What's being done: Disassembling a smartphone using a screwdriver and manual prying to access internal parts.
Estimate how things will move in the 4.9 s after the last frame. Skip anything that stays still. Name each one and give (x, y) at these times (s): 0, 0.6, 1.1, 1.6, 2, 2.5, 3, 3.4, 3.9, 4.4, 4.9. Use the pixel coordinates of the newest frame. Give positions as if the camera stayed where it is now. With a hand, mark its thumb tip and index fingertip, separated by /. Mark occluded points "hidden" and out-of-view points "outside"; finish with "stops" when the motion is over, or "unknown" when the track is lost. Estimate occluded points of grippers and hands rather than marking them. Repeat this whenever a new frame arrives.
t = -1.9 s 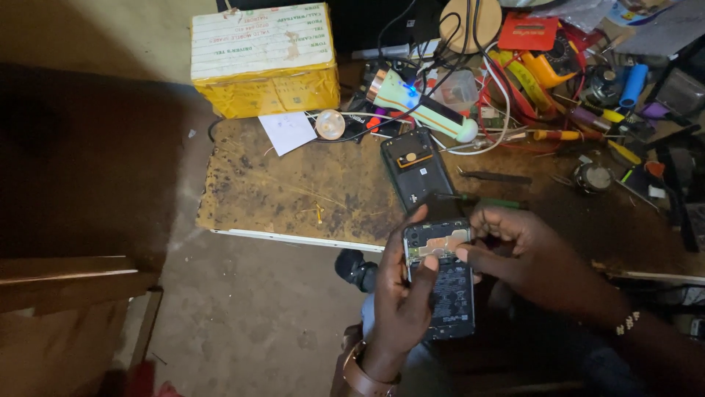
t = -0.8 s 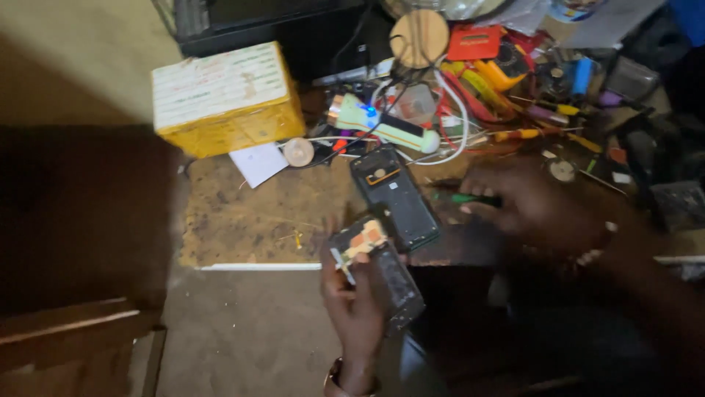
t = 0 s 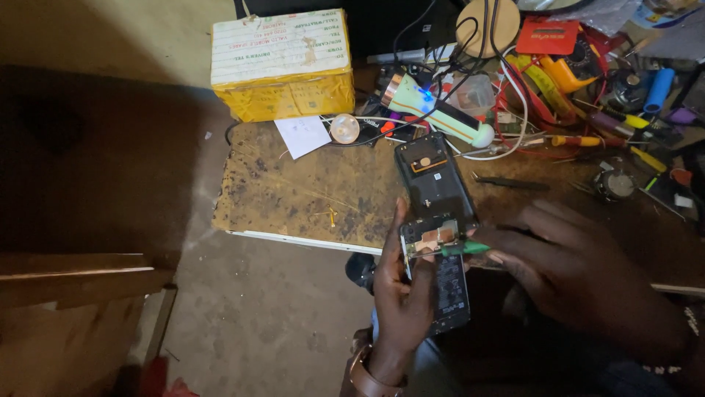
opened smartphone with exposed battery and board: (437, 273) (438, 274) (437, 273) (431, 269) (432, 270) (431, 270) (432, 270) (427, 265) (427, 255) (418, 253) (417, 253)
green-handled screwdriver: (471, 248) (472, 247) (470, 250) (463, 260) (465, 261) (462, 262) (461, 262) (443, 276) (437, 273) (430, 270) hidden
left hand: (423, 252)/(397, 202) (422, 252)/(399, 204) (424, 249)/(399, 202) (421, 246)/(386, 201) (421, 248)/(388, 202) (419, 247)/(387, 202) (420, 248)/(388, 203) (419, 249)/(399, 202) (421, 253)/(418, 227) (411, 249)/(403, 233) (411, 248)/(412, 227)
right hand: (495, 257)/(473, 236) (497, 256)/(472, 236) (498, 261)/(470, 236) (496, 282)/(471, 254) (493, 280)/(471, 254) (488, 281)/(465, 255) (489, 281)/(464, 255) (476, 311)/(454, 280) (442, 306)/(427, 261) (444, 293)/(423, 260) (440, 302)/(419, 272)

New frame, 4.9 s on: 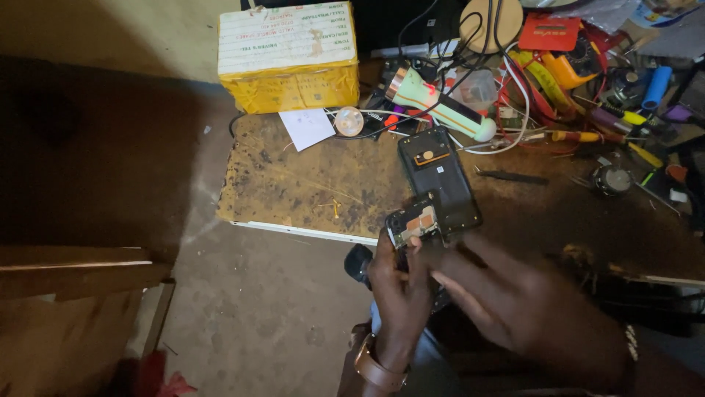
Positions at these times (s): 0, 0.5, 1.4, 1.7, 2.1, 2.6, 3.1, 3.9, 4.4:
opened smartphone with exposed battery and board: (420, 244) (423, 242) (443, 268) (446, 270) (447, 271) (387, 245) (404, 250) stops
green-handled screwdriver: hidden hidden (541, 206) (499, 239) (489, 243) (536, 180) (498, 208) (490, 211) (489, 210)
left hand: (414, 239)/(415, 219) (422, 240)/(425, 228) (429, 240)/(429, 218) (432, 245)/(432, 222) (434, 247)/(432, 216) (364, 225)/(368, 219) (387, 228)/(385, 214) (392, 230)/(392, 216) (391, 229)/(394, 217)
right hand: (443, 291)/(423, 261) (450, 291)/(413, 261) (534, 222)/(517, 182) (474, 247)/(470, 232) (470, 244)/(469, 238) (534, 195)/(520, 156) (487, 222)/(481, 208) (482, 225)/(472, 209) (481, 224)/(473, 207)

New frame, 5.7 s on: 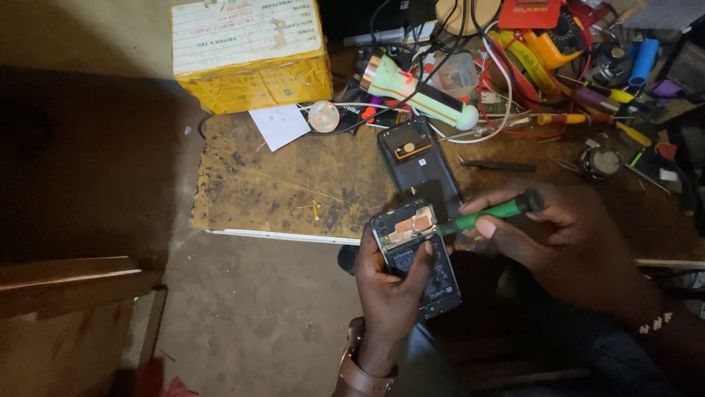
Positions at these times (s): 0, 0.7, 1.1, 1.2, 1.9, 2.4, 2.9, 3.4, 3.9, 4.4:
opened smartphone with exposed battery and board: (416, 260) (417, 260) (415, 260) (415, 259) (403, 243) (407, 245) (411, 246) (409, 248) (406, 257) (403, 257)
green-handled screwdriver: (485, 215) (485, 215) (485, 219) (487, 228) (468, 243) (452, 253) (458, 251) (458, 249) (499, 180) (479, 191)
left hand: (428, 242)/(406, 215) (427, 240)/(404, 209) (426, 241)/(406, 214) (426, 242)/(404, 214) (408, 236)/(396, 221) (406, 238)/(394, 222) (412, 238)/(401, 222) (408, 238)/(398, 222) (399, 231)/(388, 216) (397, 230)/(385, 215)
right hand: (481, 225)/(464, 211) (481, 223)/(465, 212) (482, 229)/(466, 217) (481, 243)/(464, 226) (449, 278)/(421, 235) (451, 278)/(432, 232) (451, 272)/(437, 227) (447, 263)/(443, 245) (493, 187)/(485, 163) (467, 198)/(455, 182)

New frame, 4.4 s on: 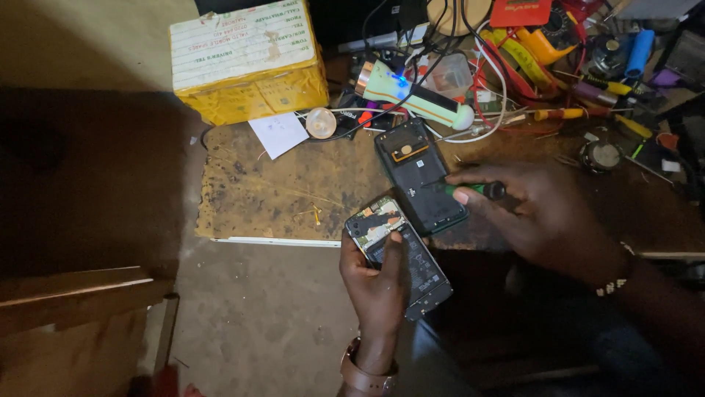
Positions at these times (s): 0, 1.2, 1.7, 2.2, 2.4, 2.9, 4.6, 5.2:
green-handled screwdriver: (470, 190) (473, 201) (468, 204) (468, 202) (468, 202) (490, 174) hidden (484, 230)
left hand: (393, 232)/(380, 217) (391, 230)/(386, 216) (394, 231)/(385, 215) (395, 231)/(387, 219) (396, 232)/(385, 218) (382, 229)/(397, 207) unknown
right hand: (459, 198)/(447, 182) (478, 188)/(460, 200) (472, 193)/(453, 202) (471, 191)/(453, 199) (472, 192)/(454, 199) (511, 146)/(501, 193) (606, 329)/(591, 303) (487, 246)/(466, 218)

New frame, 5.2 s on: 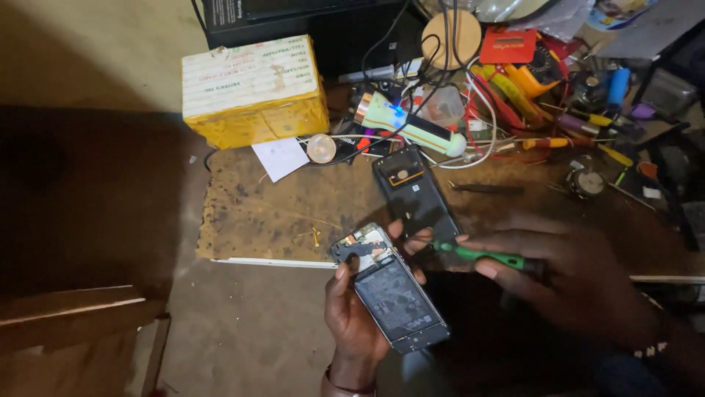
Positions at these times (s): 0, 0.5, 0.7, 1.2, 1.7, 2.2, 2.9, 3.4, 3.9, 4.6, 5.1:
green-handled screwdriver: (479, 255) (482, 246) (480, 245) (483, 246) (481, 257) (470, 284) (469, 282) (484, 256) (486, 280) (485, 271) (484, 270)
left hand: (342, 266)/(380, 228) (346, 269)/(406, 235) (347, 267)/(397, 232) (348, 266)/(409, 235) (349, 265)/(410, 234) (399, 264)/(394, 229) (400, 264)/(396, 233) (378, 267)/(407, 229) (368, 268)/(404, 229) (385, 267)/(404, 233) (389, 266)/(407, 232)
right hand: (483, 270)/(462, 243) (485, 251)/(465, 234) (486, 249)/(467, 234) (486, 250)/(468, 235) (480, 268)/(463, 248) (471, 299)/(450, 270) (462, 298)/(445, 271) (479, 267)/(462, 241) (469, 280)/(452, 268) (465, 273)/(455, 261) (471, 266)/(456, 263)

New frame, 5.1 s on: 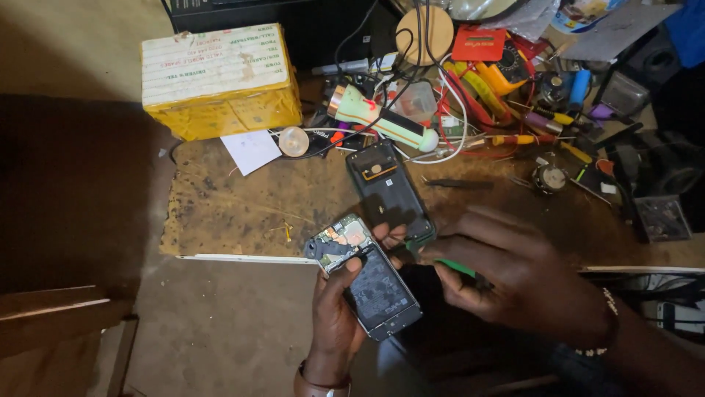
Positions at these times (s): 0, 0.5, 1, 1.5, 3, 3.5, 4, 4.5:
opened smartphone with exposed battery and board: (366, 277) (366, 277) (376, 278) (376, 278) (380, 277) stops
green-handled screwdriver: (449, 264) (453, 264) (463, 261) (465, 261) (459, 274) (455, 276) (441, 267) hidden
left hand: (358, 261)/(378, 227) (358, 261)/(375, 229) (366, 262)/(389, 231) (366, 261)/(389, 232) (383, 261)/(388, 224) stops
right hand: (437, 260)/(423, 257) (437, 263)/(424, 255) (445, 273)/(440, 254) (448, 265)/(444, 257) (439, 282)/(431, 266) (438, 279)/(426, 266) (435, 277)/(410, 243) (427, 281)/(396, 245)

